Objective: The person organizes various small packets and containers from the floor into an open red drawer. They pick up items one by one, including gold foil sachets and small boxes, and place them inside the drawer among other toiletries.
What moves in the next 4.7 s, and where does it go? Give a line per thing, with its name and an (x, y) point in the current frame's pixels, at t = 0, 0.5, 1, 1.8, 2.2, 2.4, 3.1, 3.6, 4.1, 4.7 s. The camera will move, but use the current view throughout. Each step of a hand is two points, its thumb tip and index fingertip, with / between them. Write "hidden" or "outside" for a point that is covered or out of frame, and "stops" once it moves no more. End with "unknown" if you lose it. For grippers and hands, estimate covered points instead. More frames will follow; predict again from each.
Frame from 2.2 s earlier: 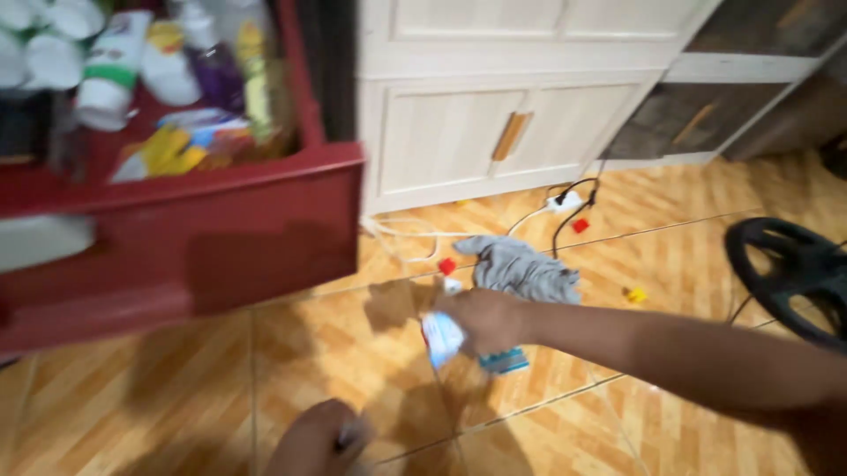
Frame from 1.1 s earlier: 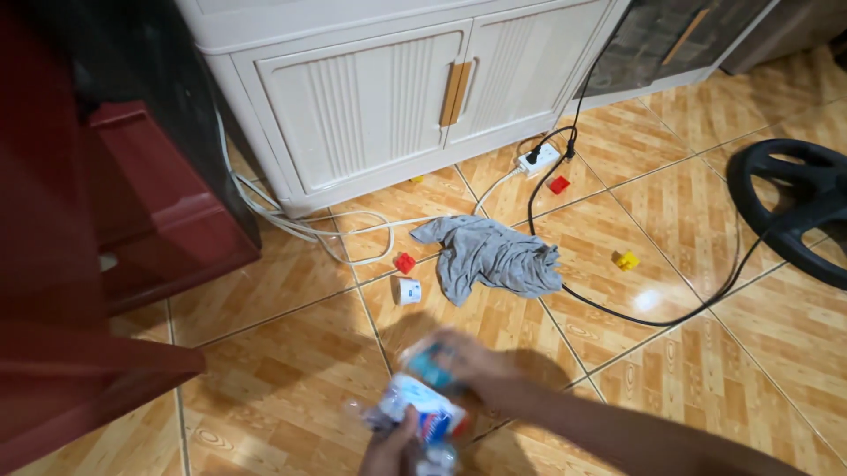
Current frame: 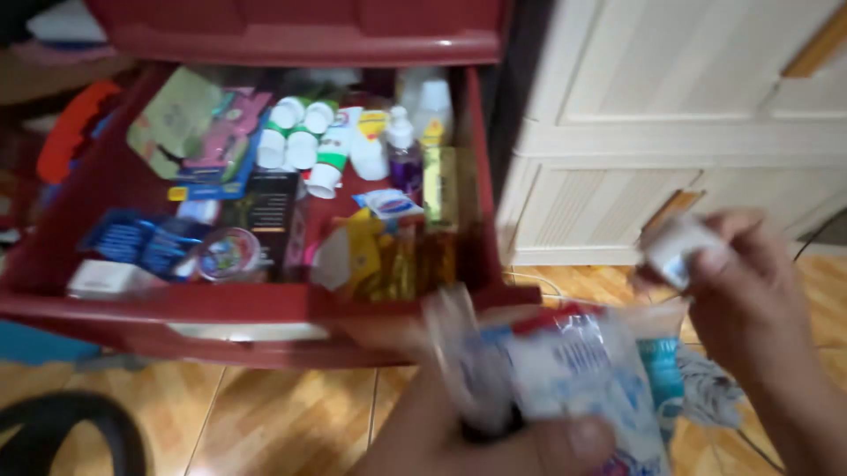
small white jar: (682, 251) (401, 97) (250, 228) (225, 184) (125, 76) outside hidden (220, 95) (341, 284) (303, 300)
teal packet: (659, 377) outside outside hidden hidden hidden hidden hidden hidden hidden
white, blue and red packet: (576, 390) outside outside outside outside (7, 177) (90, 183) (166, 202) (236, 224) (273, 195)
clear bag of white balls: (474, 370) outside outside outside outside outside outside (64, 291) (163, 295) (260, 247)
left hand: (431, 442)/(424, 414) (165, 460)/(194, 392) outside outside outside outside outside/(65, 205) (128, 172)/(156, 229) (204, 185)/(214, 225) (265, 183)/(250, 206)
right hand: (686, 280)/(697, 268) (355, 51)/outside (158, 161)/(234, 141) (111, 185)/(180, 127) outside outside unknown

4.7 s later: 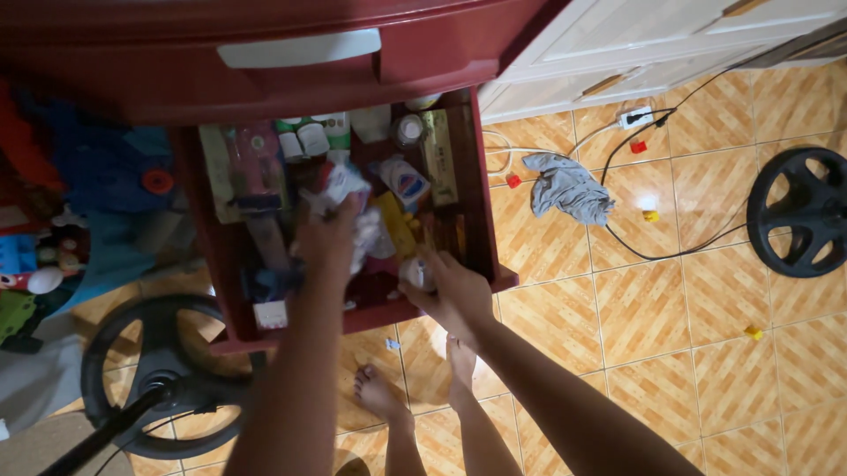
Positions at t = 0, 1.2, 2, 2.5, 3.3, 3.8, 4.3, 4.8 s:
small white jar: (416, 274) (428, 256) (437, 247) (437, 184) (423, 169) (405, 176) (411, 189) (411, 189)
white, blue and red packet: (344, 188) (352, 170) hidden hidden (349, 188) (373, 160) (348, 186) (348, 186)
clear bag of white balls: (367, 238) (373, 241) (373, 241) (373, 241) (373, 241) (373, 241) (365, 235) (453, 213)
white packet with blue and red label: (404, 181) (404, 181) (404, 181) (416, 194) hidden hidden (375, 162) (375, 162)
left hand: (356, 199)/(333, 199) (337, 226)/(340, 202) (395, 175)/(390, 173) (414, 200)/(419, 168) (402, 165)/(388, 166) (366, 158)/(358, 146) (344, 204)/(326, 181) (406, 240)/(412, 212)
right hand: (402, 289)/(419, 248) (421, 271)/(422, 238) (437, 261)/(434, 228) (439, 208)/(423, 172) (426, 202)/(412, 163) (406, 179)/(401, 169) (370, 245)/(349, 220) (488, 213)/(482, 205)

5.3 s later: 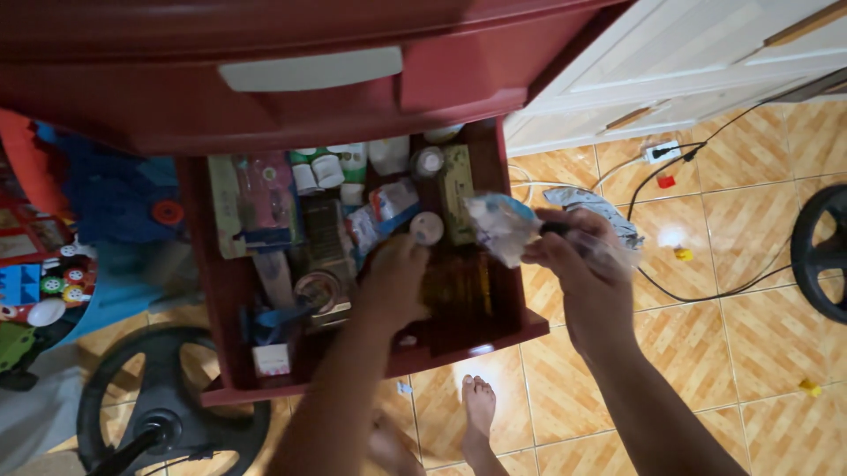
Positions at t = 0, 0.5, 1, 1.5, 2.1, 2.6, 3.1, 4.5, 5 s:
teal packet: hidden hidden hidden hidden hidden hidden (351, 247) (337, 244) (403, 320)
white, blue and red packet: (363, 231) (363, 231) hidden hidden hidden hidden (354, 281) (354, 295) (354, 295)
clear bag of white balls: (510, 227) (410, 214) (415, 209) (424, 210) (406, 204) stops
white packet with blue and red label: (394, 204) (394, 204) hidden hidden hidden (389, 195) (377, 276) stops
left hand: (422, 305)/(423, 262) (416, 324)/(418, 288) (381, 214)/(371, 206) (386, 202)/(371, 219) (404, 234)/(374, 216) (399, 229)/(357, 181) (389, 299)/(347, 266) (337, 256)/(324, 249) (427, 323)/(386, 291)
right hand: (552, 242)/(558, 223) (428, 229)/(418, 206) (426, 227)/(431, 197) (432, 230)/(443, 199) (382, 329)/(383, 313) (397, 313)/(398, 301) (423, 308)/(413, 292) (389, 307)/(386, 253) (443, 315)/(437, 281)

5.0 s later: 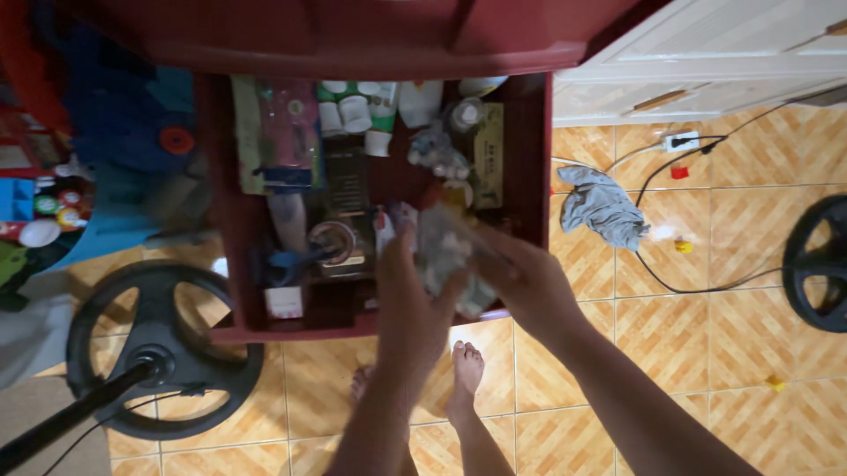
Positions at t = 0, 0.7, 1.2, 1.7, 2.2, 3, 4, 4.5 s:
teal packet: (450, 260) (274, 305) (279, 305) (299, 298) (299, 298) (299, 298) hidden hidden
clear bag of white balls: (439, 152) (439, 152) (439, 152) (429, 145) (385, 180) (380, 169) hidden hidden
red plastic drawer: (377, 212) (377, 212) (377, 212) (377, 212) (377, 212) (366, 201) (381, 91) (301, 106)
left hand: (463, 270)/(421, 234) (224, 307)/(213, 287) (269, 298)/(236, 254) (282, 298)/(226, 266) (327, 290)/(313, 267) (324, 314)/(309, 287) (327, 85)/(315, 57) (219, 359)/(276, 241)
right hand: (475, 266)/(471, 231) (340, 296)/(315, 290) (335, 298)/(333, 295) (426, 169)/(435, 116) (385, 169)/(392, 148) (450, 302)/(444, 282) (456, 63)/(450, 46) (477, 315)/(443, 186)

